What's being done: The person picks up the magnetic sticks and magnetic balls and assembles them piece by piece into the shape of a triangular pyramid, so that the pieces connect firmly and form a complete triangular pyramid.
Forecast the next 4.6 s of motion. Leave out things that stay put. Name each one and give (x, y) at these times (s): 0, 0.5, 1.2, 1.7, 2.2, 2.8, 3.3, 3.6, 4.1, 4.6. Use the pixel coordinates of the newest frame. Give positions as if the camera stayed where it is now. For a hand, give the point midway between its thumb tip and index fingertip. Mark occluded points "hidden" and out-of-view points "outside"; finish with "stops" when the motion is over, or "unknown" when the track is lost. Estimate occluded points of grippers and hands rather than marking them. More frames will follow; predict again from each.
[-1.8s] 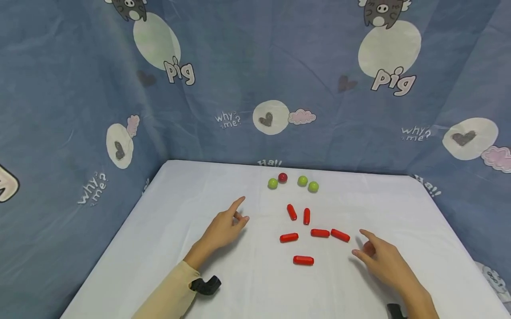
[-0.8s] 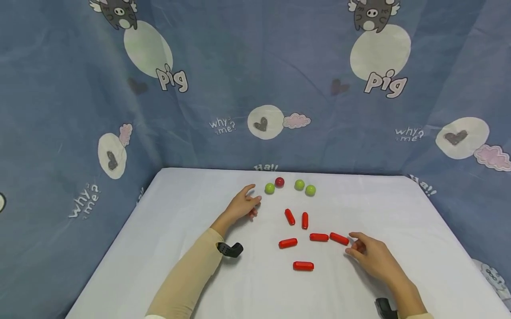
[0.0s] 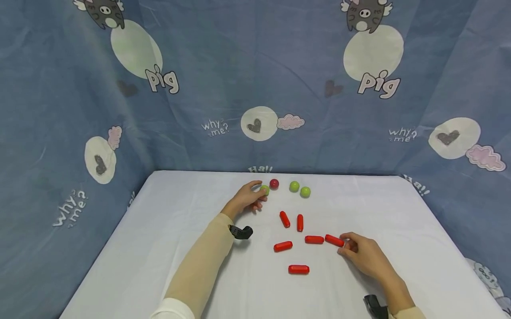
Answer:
green magnetic ball: (264, 190) (265, 189) (265, 189) (263, 191) (259, 195) (254, 202) (251, 207) (250, 209) (251, 210) (258, 214)
red magnetic stick: (335, 241) (334, 240) (335, 239) (336, 239) (336, 238) (334, 236) (333, 234) (331, 231) (329, 230) (321, 229)
left hand: (256, 186) (260, 188) (259, 187) (258, 189) (253, 193) (248, 201) (245, 206) (245, 206) (246, 209) (253, 212)
right hand: (330, 243) (329, 243) (330, 242) (331, 241) (331, 240) (329, 240) (328, 237) (327, 236) (325, 234) (316, 233)

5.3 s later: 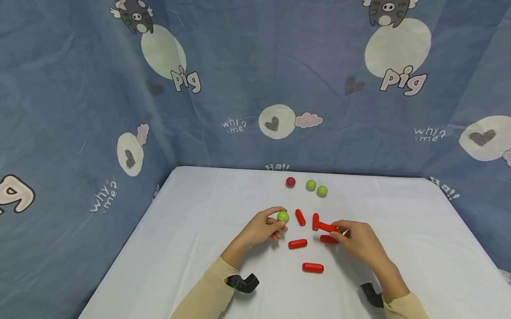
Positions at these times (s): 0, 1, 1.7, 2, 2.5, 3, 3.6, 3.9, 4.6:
green magnetic ball: (283, 217) (289, 221) (290, 223) (292, 223) (294, 225) (295, 225) stops
red magnetic stick: (327, 228) (320, 229) (317, 230) (316, 230) (316, 231) stops
left hand: (278, 216) (284, 221) (286, 222) (287, 222) (289, 223) (291, 225) stops
right hand: (322, 231) (315, 232) (313, 233) (312, 233) (311, 234) stops

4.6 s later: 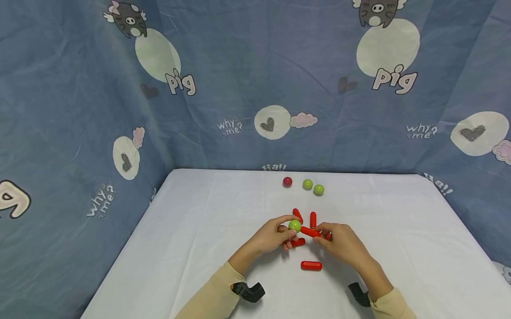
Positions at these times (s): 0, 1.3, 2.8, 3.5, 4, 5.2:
green magnetic ball: (295, 226) (303, 234) (321, 230) (344, 234) stops
red magnetic stick: (311, 232) (315, 246) (335, 246) (357, 253) (357, 254) (354, 256)
left hand: (291, 226) (300, 235) (281, 234) (282, 241) (283, 243) (285, 244)
right hand: (306, 236) (297, 231) (312, 231) (335, 234) (337, 235) (333, 237)

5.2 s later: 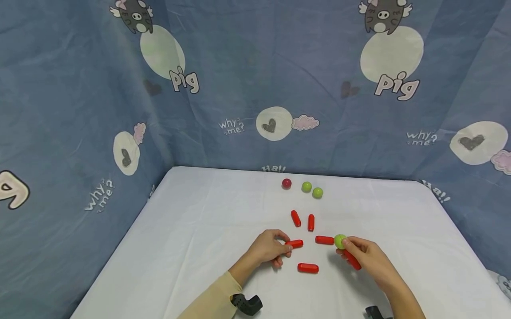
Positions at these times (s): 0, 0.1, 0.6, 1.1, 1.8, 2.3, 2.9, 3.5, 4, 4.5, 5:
green magnetic ball: (341, 241) (341, 241) (338, 243) (335, 244) (329, 247) (326, 247) (323, 249) stops
red magnetic stick: (352, 260) (352, 260) (349, 260) (345, 262) (340, 264) (337, 265) (333, 267) (331, 269) (329, 271) stops
red magnetic stick: (294, 245) (294, 245) (294, 246) (293, 243) (300, 244) (304, 248) stops
left hand: (283, 246) (283, 246) (282, 246) (282, 244) (288, 245) (291, 249) stops
right hand: (332, 240) (332, 240) (329, 241) (326, 242) (320, 244) (317, 245) (313, 247) stops

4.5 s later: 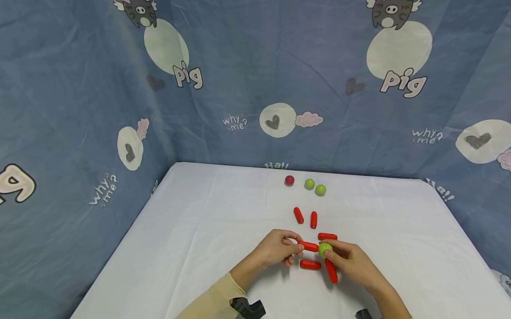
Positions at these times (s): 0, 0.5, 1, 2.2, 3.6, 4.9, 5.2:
green magnetic ball: (326, 250) (326, 249) (327, 246) (330, 255) (336, 256) stops
red magnetic stick: (331, 271) (330, 269) (327, 267) (320, 273) (326, 273) stops
red magnetic stick: (309, 246) (309, 246) (311, 246) (314, 248) (319, 247) stops
left hand: (295, 245) (296, 245) (297, 246) (302, 244) (282, 189) (283, 177) (284, 178)

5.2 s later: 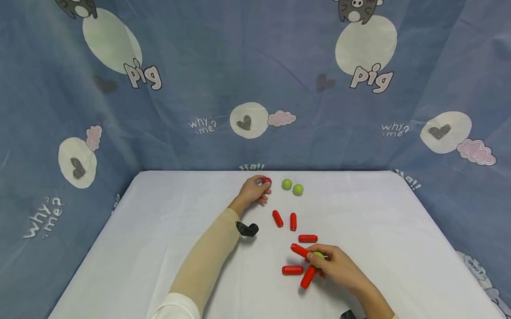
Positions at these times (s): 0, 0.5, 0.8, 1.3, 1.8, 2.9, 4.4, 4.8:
dark red magnetic ball: (267, 182) (265, 183) (262, 184) (256, 192) (253, 206) (259, 233) (276, 250) (278, 252)
left hand: (260, 180) (259, 182) (256, 182) (250, 190) (247, 204) (253, 229) (270, 248) (273, 250)

